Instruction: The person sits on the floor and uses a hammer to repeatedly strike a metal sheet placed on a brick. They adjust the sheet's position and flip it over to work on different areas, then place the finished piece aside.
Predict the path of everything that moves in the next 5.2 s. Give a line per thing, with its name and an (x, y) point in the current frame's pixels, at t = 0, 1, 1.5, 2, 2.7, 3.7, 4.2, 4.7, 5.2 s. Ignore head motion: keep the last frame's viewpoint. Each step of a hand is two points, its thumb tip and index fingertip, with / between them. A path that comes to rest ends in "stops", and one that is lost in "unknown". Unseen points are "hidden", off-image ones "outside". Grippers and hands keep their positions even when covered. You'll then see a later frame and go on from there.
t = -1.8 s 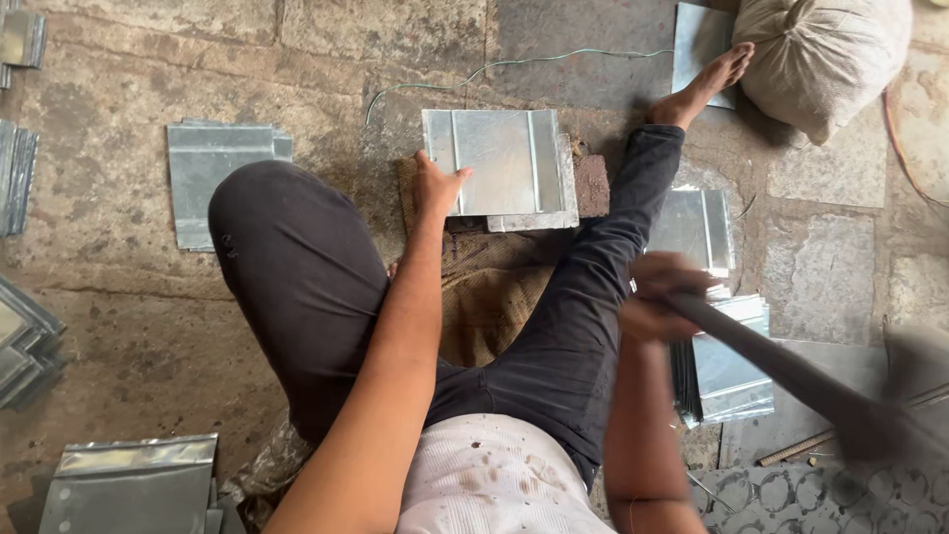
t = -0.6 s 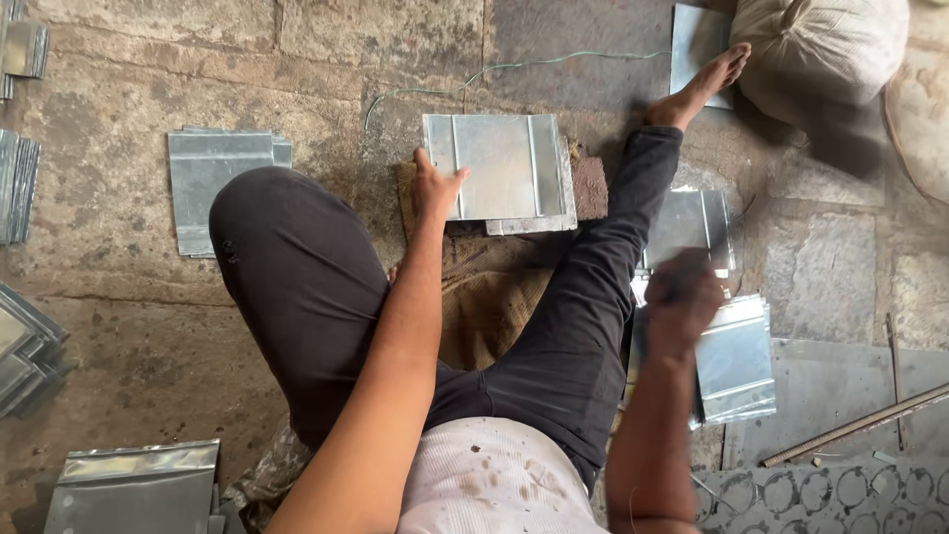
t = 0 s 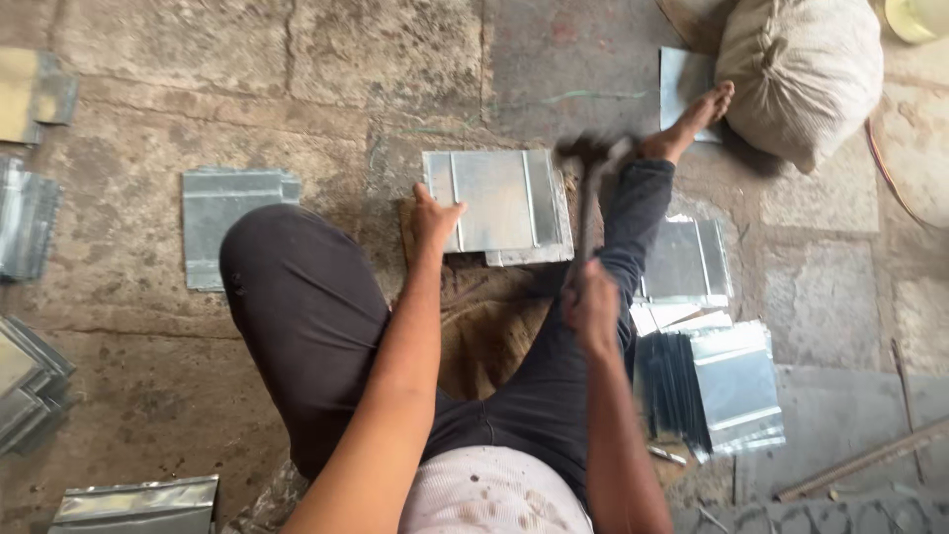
metal-handled hammer: (587, 215) (840, 308) (619, 208) (552, 231) (564, 233) (691, 168) (548, 232) (811, 333) (758, 179)
right hand: (597, 268)/(576, 285) (763, 328)/(722, 290) (621, 279)/(603, 291) (577, 266)/(565, 275) (585, 270)/(577, 276) (672, 256)/(648, 259) (564, 258)/(566, 270) (703, 304)/(682, 262) (729, 236)/(689, 234)

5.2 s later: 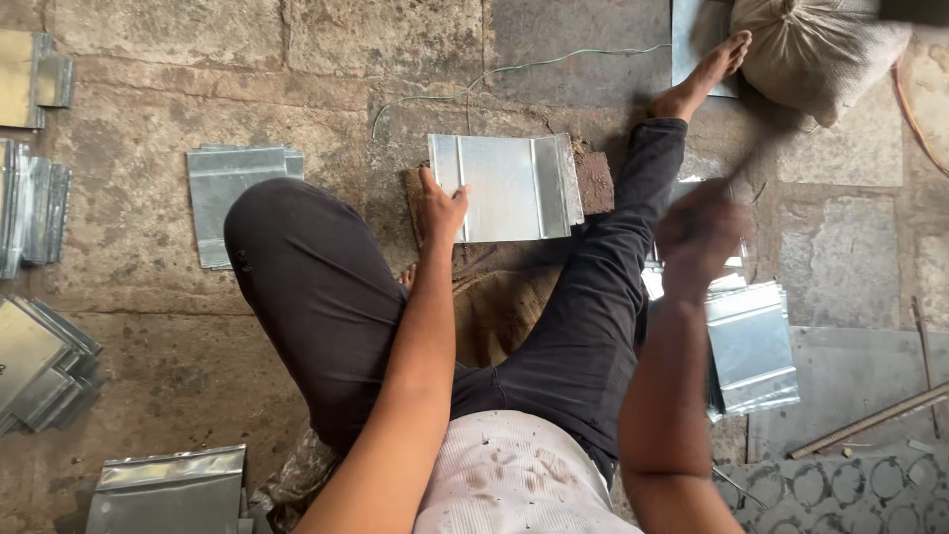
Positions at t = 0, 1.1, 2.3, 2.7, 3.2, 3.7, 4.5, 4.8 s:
ridged galvanized metal sheet: (498, 188) (508, 186) (499, 190) (496, 195) (487, 158) (483, 159) stops
metal-handled hammer: (771, 141) (560, 187) (807, 142) (559, 176) (828, 293) (569, 214) (595, 218) (567, 233)
left hand: (463, 191)/(427, 174) (476, 181)/(431, 158) (462, 192)/(432, 178) (464, 193)/(427, 174) (454, 154)/(426, 148) (448, 151)/(402, 133) (446, 160)/(414, 151) (445, 156)/(410, 145)
right hand: (740, 203)/(697, 202) (572, 227)/(569, 237) (701, 204)/(667, 195) (569, 211)/(557, 232) (758, 314)/(723, 284) (570, 262)/(562, 279) (606, 276)/(584, 298) (569, 280)/(562, 299)

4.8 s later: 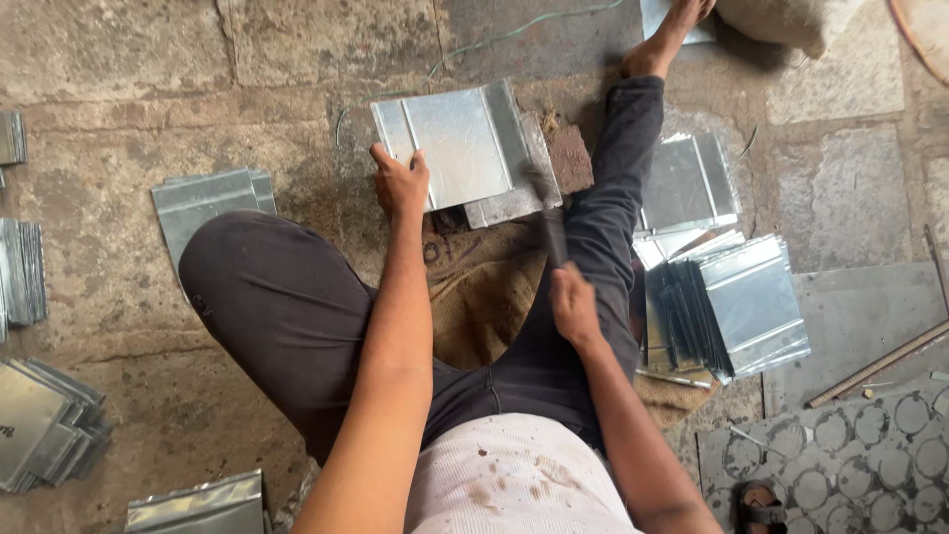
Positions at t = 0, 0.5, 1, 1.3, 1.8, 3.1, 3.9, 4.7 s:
ridged galvanized metal sheet: (452, 147) (439, 154) (444, 161) (449, 161) (451, 161) (445, 155) (470, 141) (466, 149)
metal-handled hammer: (550, 220) (566, 230) (567, 224) (557, 208) (532, 174) (525, 213) (563, 209) (527, 213)
left hand: (418, 155)/(381, 149) (387, 166)/(364, 164) (390, 172)/(357, 160) (397, 168)/(372, 157) (403, 170)/(382, 159) (409, 161)/(375, 155) (457, 207)/(442, 231) (444, 141)/(409, 133)
right hand: (558, 269)/(555, 288) (548, 268)/(558, 282) (561, 263)/(557, 280) (554, 261)/(555, 271) (532, 223)/(544, 226) (544, 242)/(543, 256) (548, 241)/(554, 256) (532, 254)/(537, 233)

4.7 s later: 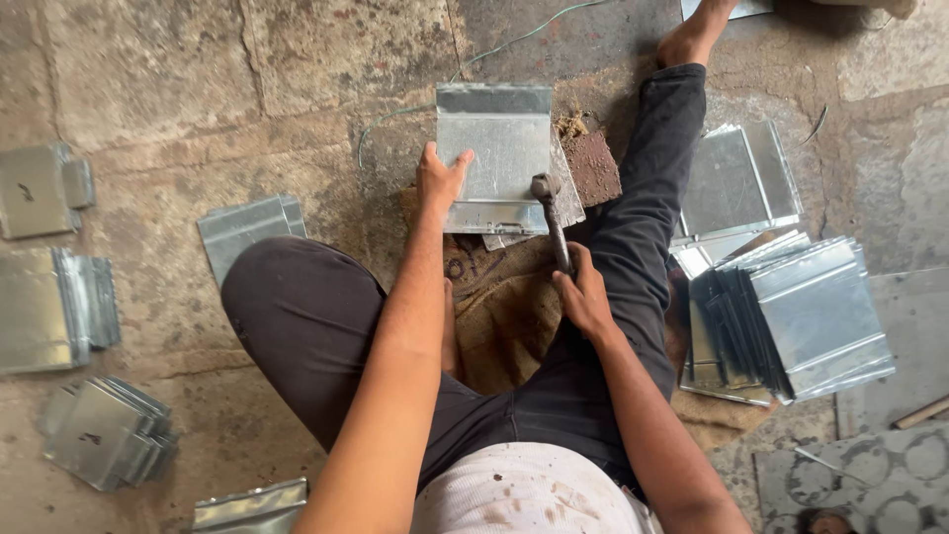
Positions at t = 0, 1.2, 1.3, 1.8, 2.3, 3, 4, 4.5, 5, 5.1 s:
ridged galvanized metal sheet: (494, 157) (500, 134) (503, 140) (511, 139) (512, 137) (501, 137) (502, 122) (432, 141) (451, 180) (456, 177)
metal-handled hammer: (555, 227) (564, 222) (585, 224) (533, 240) (586, 223) (533, 232) (525, 236) (545, 246) (569, 238) (568, 234)
left hand: (471, 151)/(436, 144) (481, 141)/(449, 144) (481, 142)/(450, 146) (486, 144)/(457, 149) (486, 140)/(456, 141) (474, 136)/(446, 139) (474, 138)/(455, 143) (423, 165)/(395, 174) (474, 225)/(454, 232) (478, 226)/(462, 234)
right hand: (560, 270)/(566, 248) (573, 255)/(569, 273) (583, 270)/(572, 286) (544, 269)/(546, 284) (581, 263)/(572, 275) (541, 260)/(542, 286) (534, 263)/(542, 282) (550, 275)/(553, 265) (565, 273)/(581, 250) (561, 272)/(581, 246)

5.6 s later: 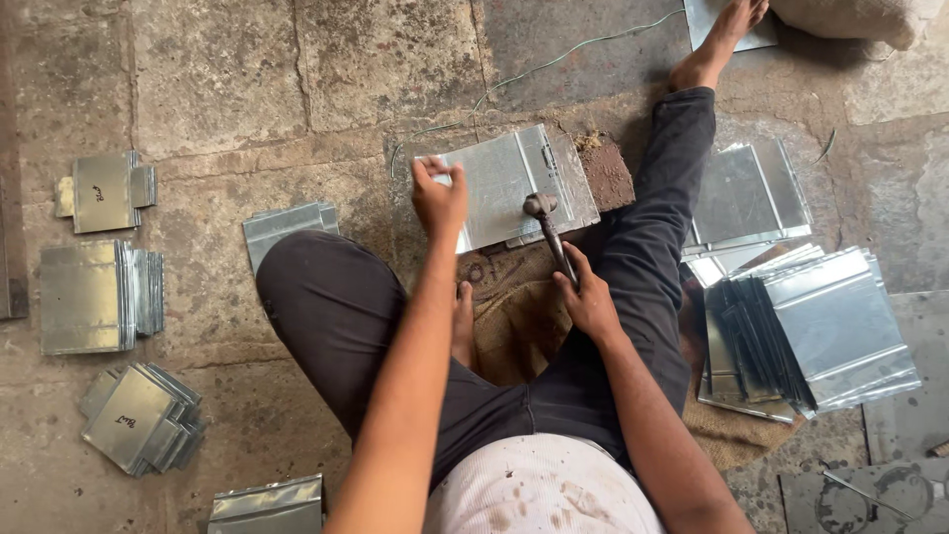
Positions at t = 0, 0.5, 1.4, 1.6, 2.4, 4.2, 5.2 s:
ridged galvanized metal sheet: (492, 187) (494, 186) (498, 167) (497, 165) (494, 166) (508, 174) (506, 173)
metal-handled hammer: (553, 240) (542, 245) (565, 228) (571, 222) (588, 229) (845, 204) (849, 308)
left hand: (455, 164)/(438, 165) (460, 197)/(429, 189) (467, 178)/(430, 171) (466, 178)/(431, 168) (463, 181)/(433, 167) (468, 184)/(437, 172) (473, 183)/(434, 169)
right hand: (557, 274)/(568, 248) (548, 280)/(565, 273) (575, 263)/(577, 290) (575, 263)/(576, 281) (580, 274)/(581, 284) (796, 251)/(777, 233) (771, 275)/(748, 226)

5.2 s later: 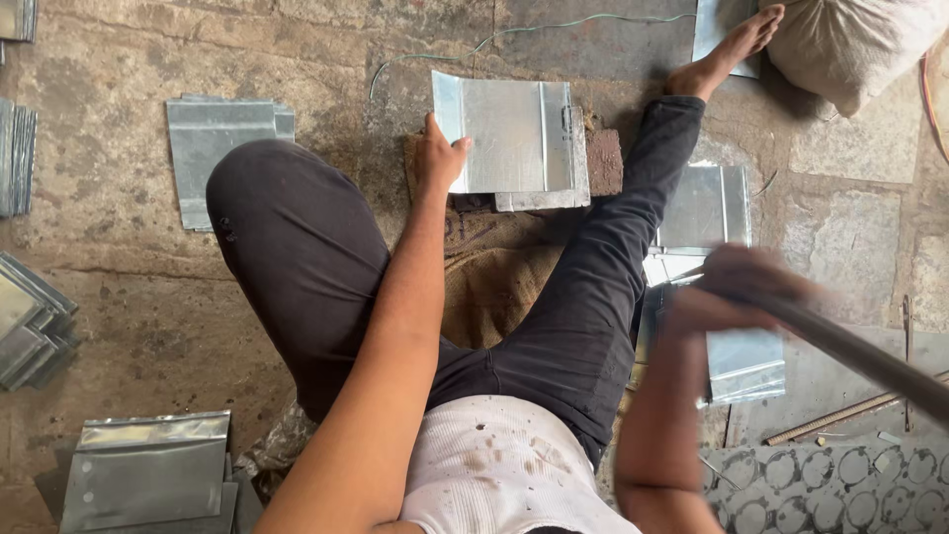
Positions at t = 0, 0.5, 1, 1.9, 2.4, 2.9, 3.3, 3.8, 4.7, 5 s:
ridged galvanized metal sheet: (504, 135) (504, 131) (496, 140) (499, 138) (506, 139) (514, 136) (507, 140) (512, 144) (504, 146) (511, 160)
metal-handled hammer: (845, 344) (837, 220) (576, 186) (640, 165) (683, 259) (733, 238) (626, 207) (712, 298) (566, 198) (841, 195)
left hand: (467, 137)/(425, 110) (465, 138)/(427, 113) (461, 136)/(422, 110) (461, 145)/(426, 122) (463, 142)/(429, 118) (473, 140)/(438, 115) (463, 143)/(428, 121) (468, 143)/(433, 121) (460, 152)/(426, 131) (463, 159)/(431, 134)
right hand: (781, 301)/(767, 250) (795, 256)/(789, 235) (577, 231)/(570, 243) (630, 243)/(619, 260) (648, 255)/(630, 244) (675, 270)/(638, 269) (628, 263)/(611, 283) (690, 272)/(670, 245) (588, 241)/(575, 258) (790, 246)/(752, 226)

